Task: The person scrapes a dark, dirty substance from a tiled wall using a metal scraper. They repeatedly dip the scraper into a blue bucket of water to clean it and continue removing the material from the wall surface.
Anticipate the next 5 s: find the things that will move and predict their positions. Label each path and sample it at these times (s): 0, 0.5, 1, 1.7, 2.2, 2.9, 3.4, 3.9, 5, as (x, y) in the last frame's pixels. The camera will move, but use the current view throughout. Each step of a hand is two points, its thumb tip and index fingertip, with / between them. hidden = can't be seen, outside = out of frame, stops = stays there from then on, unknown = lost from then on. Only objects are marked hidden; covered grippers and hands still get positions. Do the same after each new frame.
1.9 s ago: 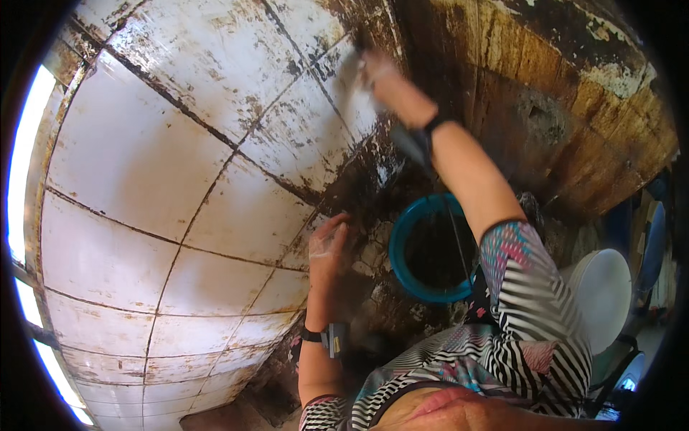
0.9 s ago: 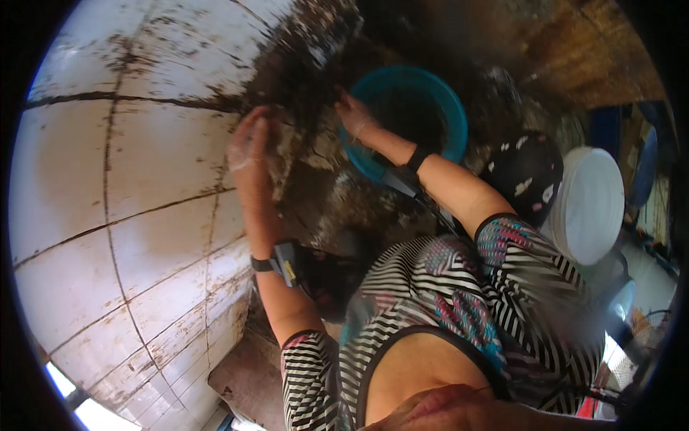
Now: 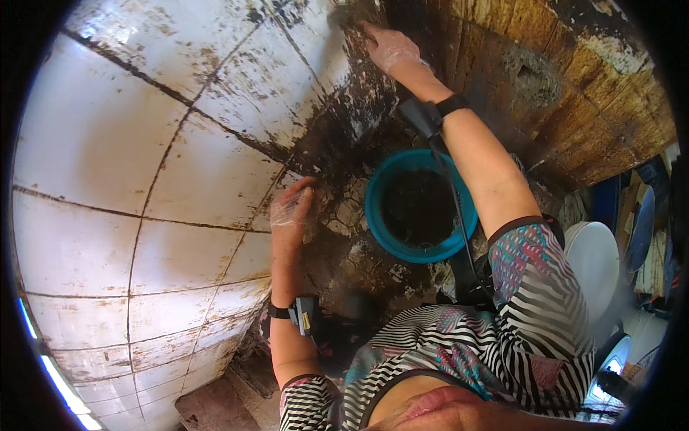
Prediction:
metal scraper with wooden handle: (353, 24) (426, 217) outside (377, 165) (415, 217) (355, 58) hidden outside (274, 156)
left hand: (310, 190)/(313, 182) (316, 200)/(318, 193) (311, 194)/(315, 186) (382, 168)/(395, 166) (418, 221)/(420, 222) outside outside outside (268, 177)/(264, 172)
right hand: (371, 43)/(364, 25) (435, 222)/(431, 213) outside (398, 150)/(399, 122) (495, 93)/(478, 94) (475, 92)/(455, 88) (437, 100)/(416, 98) (426, 115)/(408, 112) (398, 113)/(381, 109)

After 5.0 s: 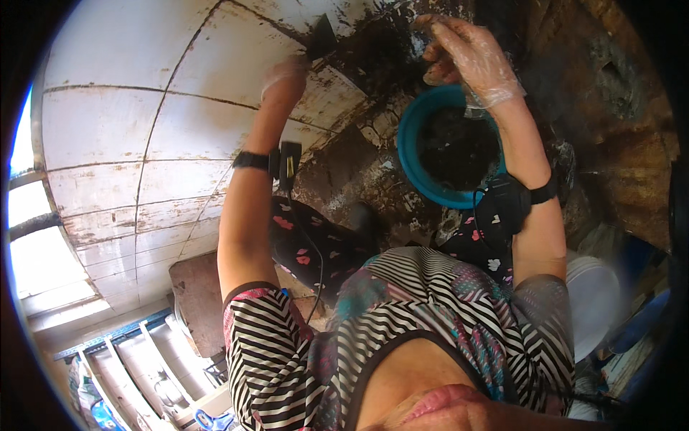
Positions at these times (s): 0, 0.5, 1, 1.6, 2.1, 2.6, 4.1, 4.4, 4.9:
metal scraper with wooden handle: (314, 48) (290, 62) (297, 51) (343, 35) (369, 54) (357, 84) (361, 57) (346, 60) (366, 67)
left hand: (303, 67)/(302, 61) (287, 83)/(281, 82) (284, 76)/(281, 73) (342, 53)/(339, 53) (358, 82)/(359, 75) (363, 113)/(357, 99) (370, 78)/(365, 76) (369, 79)/(361, 77) (383, 92)/(373, 88)
right hand: (437, 30)/(425, 23) (403, 45)/(397, 40) (340, 105)/(349, 102) (387, 52)/(380, 60) (387, 59)/(385, 74) (348, 84)/(344, 95) (361, 61)/(357, 73) (350, 62)/(350, 77) (375, 62)/(368, 75)

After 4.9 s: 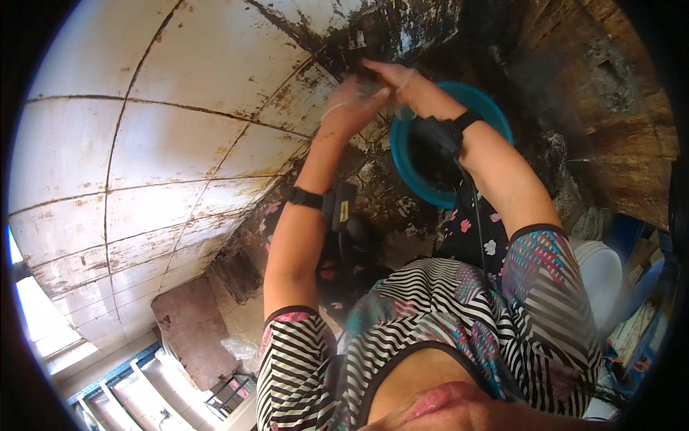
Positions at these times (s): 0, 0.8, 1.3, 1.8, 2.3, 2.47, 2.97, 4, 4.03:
metal scraper with wooden handle: (357, 65) (383, 33) (358, 60) (366, 53) (447, 141) (466, 162) (391, 60) (464, 158) (466, 163)
left hand: (382, 92)/(367, 88) (265, 66)/(279, 71) (267, 66)/(276, 67) (278, 56)/(290, 61) (276, 77)/(286, 80) (279, 80)/(289, 83) (279, 79)/(287, 79) (271, 89)/(278, 87) (271, 89)/(277, 87)
right hand: (366, 59)/(356, 73) (370, 48)/(371, 49) (360, 61)/(363, 60) (360, 63)/(369, 57) (455, 152)/(460, 140) (472, 171)/(472, 159) (411, 82)/(409, 65) (470, 166)/(469, 153) (470, 169)/(468, 156)

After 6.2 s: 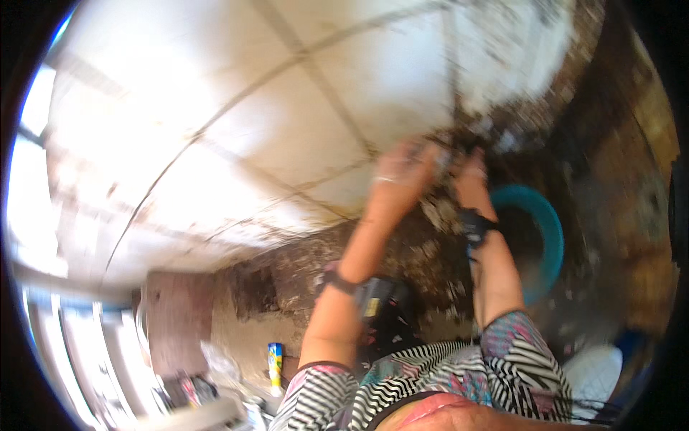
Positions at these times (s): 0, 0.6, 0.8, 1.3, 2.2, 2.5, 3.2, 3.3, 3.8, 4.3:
metal scraper with wooden handle: (467, 147) hidden hidden hidden (477, 138) (465, 141) (454, 147) (457, 146) (475, 146) (451, 153)
left hand: (432, 148)/(421, 152) (461, 135)/(448, 130) (455, 133)/(442, 129) (446, 136)/(436, 130) (456, 146)/(452, 153) (463, 144)/(457, 152) (467, 146)/(462, 154) (470, 146)/(464, 155) stops
right hand: (464, 151)/(456, 147) (477, 146)/(468, 149) (474, 149)/(466, 152) (484, 148)/(477, 153) (482, 143)/(475, 146) (465, 147)/(460, 146) (465, 149)/(456, 152) (458, 150)/(452, 153) (463, 151)/(450, 156) (464, 151)/(452, 155)

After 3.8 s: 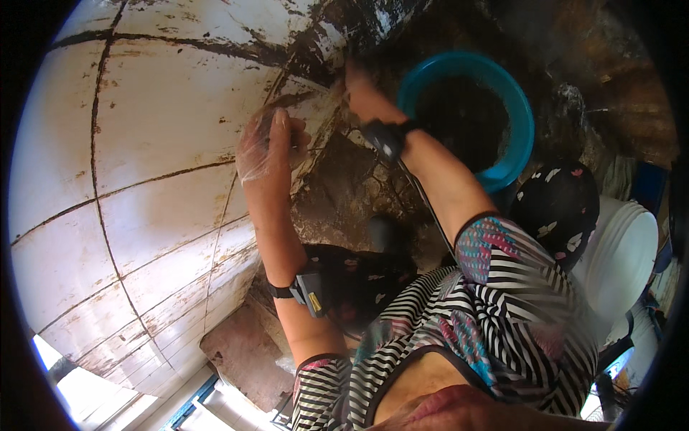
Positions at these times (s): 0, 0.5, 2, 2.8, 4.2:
metal scraper with wooden handle: (348, 54) (326, 80) (315, 81) (322, 82) (334, 57)
left hand: (281, 110)/(290, 113) (286, 107)/(295, 108) (266, 125)/(276, 129) (322, 132)/(316, 132) (344, 85)/(340, 82)
right hand: (336, 69)/(329, 83) (335, 69)/(332, 79) (313, 97)/(321, 79) (336, 81)/(329, 93) (567, 69)/(540, 85)

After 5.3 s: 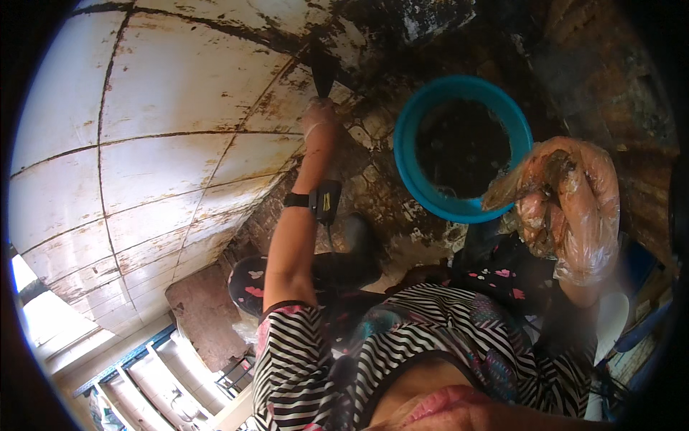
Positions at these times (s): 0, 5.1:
metal scraper with wooden handle: (323, 84) (337, 57)
left hand: (331, 113)/(327, 107) (345, 76)/(340, 62)

